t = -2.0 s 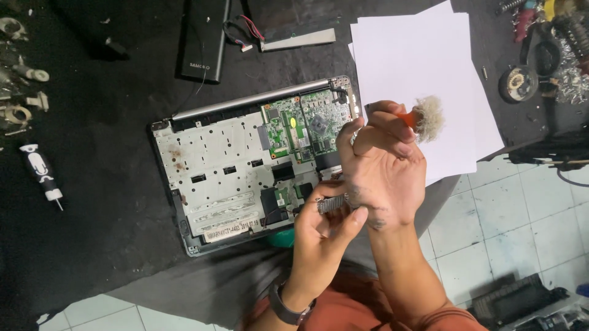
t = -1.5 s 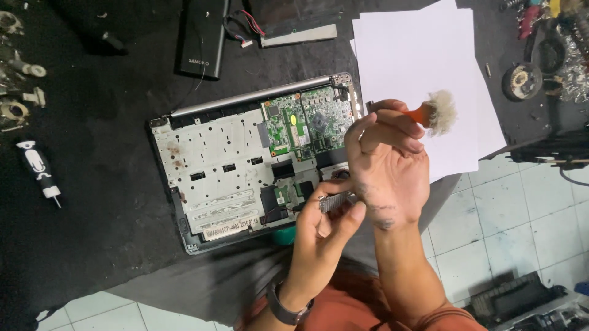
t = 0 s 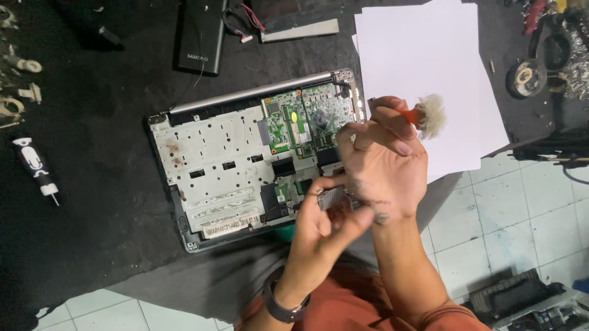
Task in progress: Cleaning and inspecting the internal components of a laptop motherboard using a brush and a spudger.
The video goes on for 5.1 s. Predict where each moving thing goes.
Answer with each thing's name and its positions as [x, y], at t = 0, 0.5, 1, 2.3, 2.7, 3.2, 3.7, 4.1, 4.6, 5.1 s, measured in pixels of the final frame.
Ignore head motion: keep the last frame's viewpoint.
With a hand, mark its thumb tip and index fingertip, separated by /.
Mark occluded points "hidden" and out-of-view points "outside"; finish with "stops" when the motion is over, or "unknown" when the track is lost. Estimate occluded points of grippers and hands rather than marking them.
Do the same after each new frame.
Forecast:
orange-handled brush: [413, 116] [407, 118] [357, 195] [325, 207] [311, 214] [308, 234] [321, 223] [309, 219] [325, 201] [321, 197]
small finned metal heatsink: [332, 197] [332, 195] [302, 180] [279, 196] [281, 197] [275, 195] [283, 199] [278, 194] [275, 189] [278, 188]
left hand: [365, 215]/[349, 184] [355, 202]/[346, 183] [313, 195]/[309, 164] [237, 179]/[305, 169] [248, 171]/[305, 147] [243, 169]/[298, 148] [246, 173]/[316, 158] [237, 181]/[302, 153] [238, 178]/[308, 156] [242, 178]/[308, 157]
right hand: [398, 116]/[406, 112] [399, 113]/[401, 112] [377, 194]/[368, 192] [346, 200]/[343, 204] [311, 219]/[309, 213] [317, 226]/[324, 237] [323, 222]/[322, 222] [309, 221]/[309, 221] [324, 206]/[326, 207] [321, 196]/[322, 197]

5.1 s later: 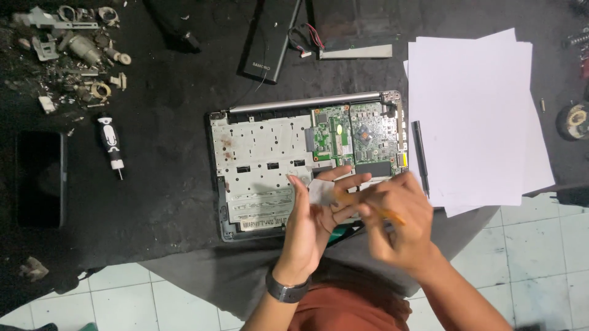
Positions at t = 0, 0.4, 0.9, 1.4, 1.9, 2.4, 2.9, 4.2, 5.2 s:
orange-handled brush: [364, 205] [361, 206] [389, 221] [386, 191] [354, 227] [370, 213] [363, 200] [387, 129] [387, 131]
small finned metal heatsink: [321, 191] [323, 192] [332, 188] [330, 183] [328, 190] [332, 190] [329, 186] hidden [264, 192]
left hand: [291, 177]/[352, 167] [295, 178]/[353, 170] [318, 185]/[334, 172] [317, 185]/[338, 163] [297, 181]/[335, 159] [295, 181]/[338, 169] [290, 177]/[332, 165] [270, 185]/[280, 175] [272, 186]/[281, 175]
right hand: [364, 204]/[363, 205] [362, 208]/[352, 204] [398, 224]/[390, 225] [388, 194]/[382, 200] [356, 225]/[353, 228] [372, 211]/[369, 213] [382, 193]/[375, 202] [388, 132]/[388, 138] [384, 135]/[383, 139]

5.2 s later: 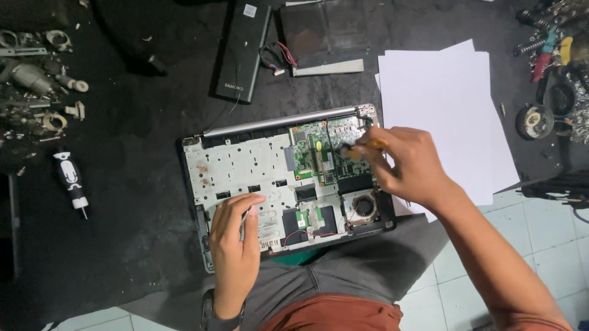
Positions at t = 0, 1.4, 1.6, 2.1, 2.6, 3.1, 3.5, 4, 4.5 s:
orange-handled brush: [364, 147] [361, 142] [366, 148] [363, 148] [458, 152] [389, 165] [389, 175] [382, 192] [403, 142]
right hand: [362, 151]/[362, 155] [363, 143]/[363, 154] [363, 146]/[367, 159] [371, 147]/[368, 157] [457, 124]/[437, 157] [397, 155]/[361, 139] [398, 160]/[363, 150] [389, 183]/[356, 165] [417, 137]/[397, 140]

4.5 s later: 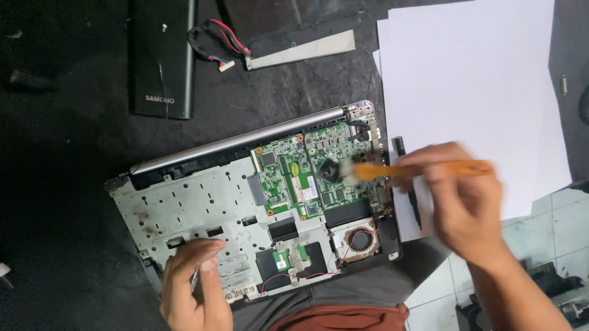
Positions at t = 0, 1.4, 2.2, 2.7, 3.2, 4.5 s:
orange-handled brush: [410, 170] [366, 215] [361, 215] [364, 209] [359, 199] [359, 203]
left hand: [209, 261]/[217, 249] [207, 266]/[219, 246] [206, 276]/[220, 255] stops
right hand: [431, 169]/[402, 163] [353, 231]/[345, 225] [358, 235]/[345, 222] [367, 214]/[354, 212] [355, 214]/[345, 207] [355, 213]/[340, 203]

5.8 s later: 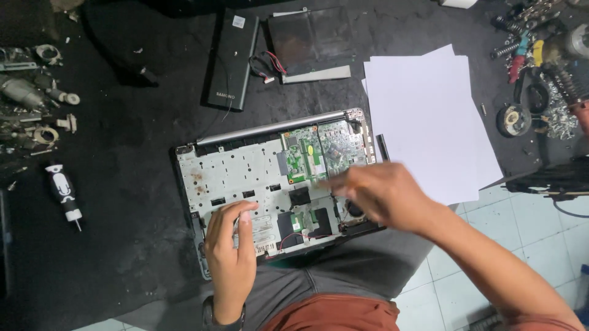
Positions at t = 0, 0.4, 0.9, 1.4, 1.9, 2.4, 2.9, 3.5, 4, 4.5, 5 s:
orange-handled brush: [342, 184] [328, 168] [311, 196] [353, 171] [442, 213] [457, 212] [314, 148] [314, 157] [332, 122] stops
small finned metal heatsink: hidden [237, 225] [235, 225] [227, 221] [374, 177] [398, 153] stops
left hand: [246, 215]/[255, 206] [245, 217]/[255, 207] [243, 217]/[254, 206] [237, 219]/[234, 213] [390, 185]/[383, 169] [371, 160]/[370, 141] [284, 179]/[276, 155] [282, 179]/[277, 155] [287, 182]/[286, 148] [295, 179]/[285, 141] [285, 159]/[286, 138]
right hand: [353, 177]/[344, 189] [330, 176]/[324, 181] [303, 208]/[304, 200] [358, 172]/[346, 178] [466, 214]/[437, 209] [460, 205]/[454, 209] [309, 142]/[305, 147] [308, 148]/[305, 158] [336, 115]/[329, 123] [330, 119]/[323, 124] [335, 116]/[324, 124]

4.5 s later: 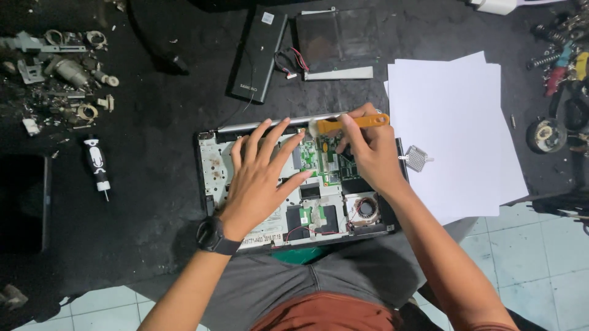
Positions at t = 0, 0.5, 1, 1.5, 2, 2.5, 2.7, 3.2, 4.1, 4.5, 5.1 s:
orange-handled brush: [348, 123] [351, 126] [339, 126] [330, 132] [338, 127] [335, 128] [336, 127] [326, 144] [330, 173] [350, 164] [345, 198]
left hand: [310, 175]/[304, 137] [302, 154]/[306, 134] [300, 169]/[295, 141] [299, 168]/[293, 141] [299, 169]/[294, 140] [300, 168]/[294, 140] [299, 168]/[294, 140] [291, 160]/[293, 139] [292, 160]/[293, 141] [293, 160]/[292, 141] [292, 160]/[301, 144]
right hand: [350, 119]/[343, 124] [355, 117]/[344, 124] [334, 120]/[329, 124] [323, 127]/[321, 132] [331, 124]/[329, 132] [326, 129]/[324, 132] [329, 125]/[327, 133] [319, 144]/[318, 152] [333, 170]/[327, 173] [351, 171]/[345, 170] [345, 195]/[343, 198]

